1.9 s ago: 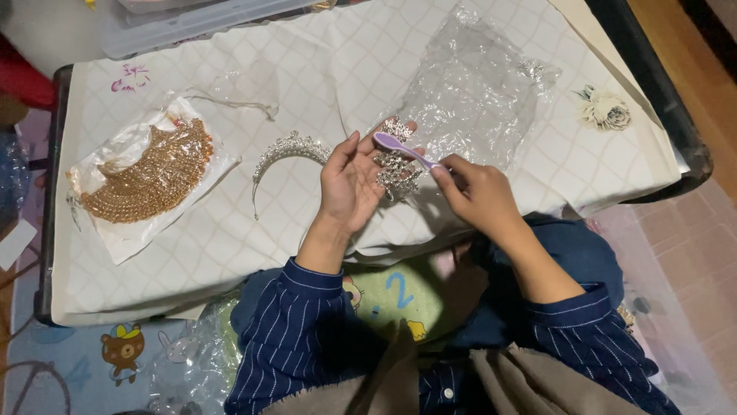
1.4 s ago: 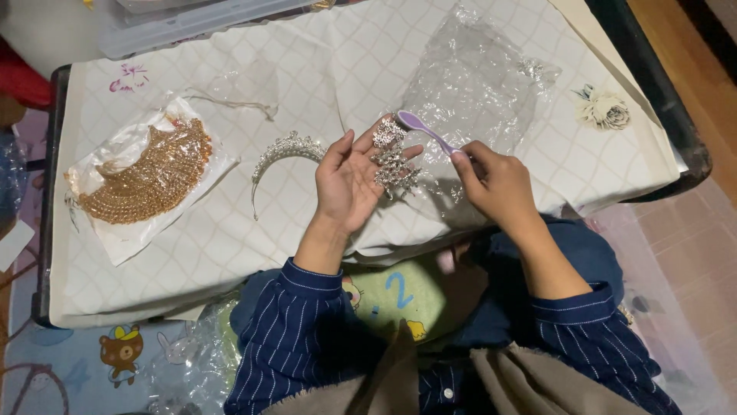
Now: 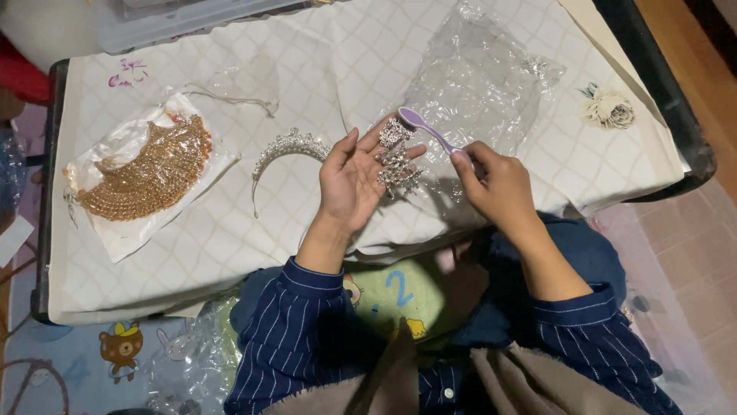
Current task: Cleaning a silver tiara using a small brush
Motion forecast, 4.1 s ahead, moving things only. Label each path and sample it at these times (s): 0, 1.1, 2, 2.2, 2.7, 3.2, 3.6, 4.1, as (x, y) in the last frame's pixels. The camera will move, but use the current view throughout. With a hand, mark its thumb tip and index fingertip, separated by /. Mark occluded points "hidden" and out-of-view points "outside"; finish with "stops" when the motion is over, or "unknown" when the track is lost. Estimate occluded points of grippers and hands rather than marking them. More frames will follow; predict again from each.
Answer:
purple and white toothbrush: (439, 138) (432, 145) (434, 148) (425, 162) (436, 144) (425, 163) (426, 154) (447, 131)
ornate silver jewelry piece: (397, 159) (396, 161) (398, 162) (400, 162) (398, 164) (401, 164) (398, 164) (415, 174)
left hand: (351, 131)/(393, 112) (350, 132)/(394, 112) (352, 131)/(394, 113) (353, 132)/(394, 113) (354, 133)/(395, 116) (356, 133)/(396, 115) (359, 129)/(401, 113) (384, 140)/(423, 127)
right hand: (455, 161)/(459, 162) (450, 167)/(451, 166) (453, 168)/(457, 167) (443, 178)/(448, 178) (456, 165)/(461, 167) (446, 178)/(447, 179) (444, 173)/(448, 176) (434, 172)/(434, 175)

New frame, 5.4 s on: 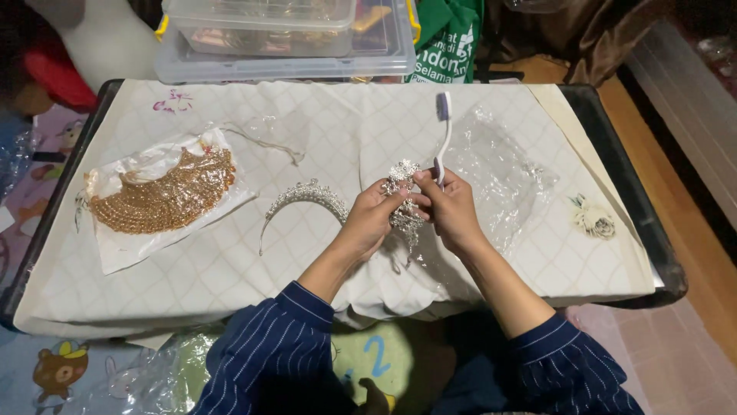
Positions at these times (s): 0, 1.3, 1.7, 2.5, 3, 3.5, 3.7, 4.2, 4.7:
purple and white toothbrush: (446, 141) (410, 178) (414, 172) (415, 171) (409, 179) (401, 189) (410, 178) (412, 172) (397, 189)
ornate silver jewelry piece: (404, 203) (379, 172) (380, 172) (377, 170) (372, 172) (375, 176) (381, 175) (375, 175) (372, 173)
left hand: (411, 192)/(413, 178) (345, 152)/(373, 165) (359, 151)/(386, 154) (355, 150)/(378, 157) (353, 139)/(373, 154) (349, 157)/(384, 149) (352, 163)/(384, 167) (337, 150)/(369, 169) (327, 151)/(383, 148)
right hand: (416, 173)/(420, 180) (429, 190)/(433, 200) (433, 187)/(436, 201) (435, 184)/(438, 197) (428, 192)/(432, 202) (420, 202)/(424, 214) (427, 192)/(428, 204) (430, 187)/(435, 200) (416, 201)/(422, 215)

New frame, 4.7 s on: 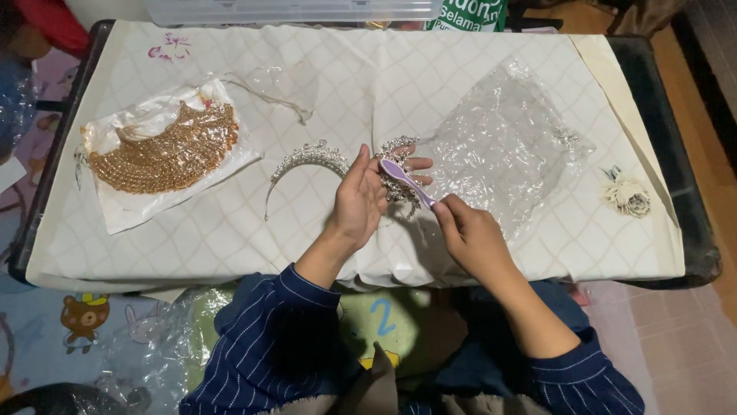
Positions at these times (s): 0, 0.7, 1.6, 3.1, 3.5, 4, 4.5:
purple and white toothbrush: (418, 190) (425, 190) (417, 194) (431, 181) (429, 182) (429, 180) (416, 194)
left hand: (358, 142)/(414, 147) (358, 144)/(416, 148) (347, 140)/(409, 145) (350, 129)/(414, 151) (360, 145)/(417, 160) (365, 147)/(424, 160) (345, 138)/(409, 144)
right hand: (437, 207)/(441, 221) (443, 206)/(446, 220) (436, 209)/(438, 224) (448, 196)/(449, 209) (446, 197)/(446, 212) (447, 195)/(446, 210) (436, 208)/(442, 224)

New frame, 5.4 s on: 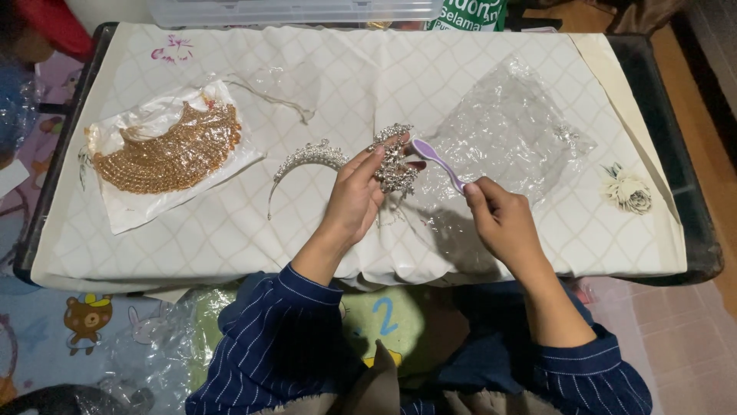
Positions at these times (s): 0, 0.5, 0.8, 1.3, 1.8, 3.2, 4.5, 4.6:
purple and white toothbrush: (450, 173) (455, 165) (432, 181) (438, 175) (443, 173) (432, 192) (441, 176) (452, 164)
ornate silver jewelry piece: (396, 161) (404, 163) (399, 161) (404, 167) (406, 171) (410, 164) stops
left hand: (381, 147)/(402, 138) (391, 151)/(405, 146) (380, 146)/(403, 144) (391, 148)/(406, 144) (396, 154)/(403, 155) (389, 144)/(396, 159) stops
right hand: (470, 187)/(468, 208) (476, 181)/(471, 203) (452, 195)/(455, 213) (458, 191)/(456, 210) (463, 188)/(462, 209) (457, 202)/(462, 211) (460, 190)/(460, 208) (471, 181)/(468, 199)

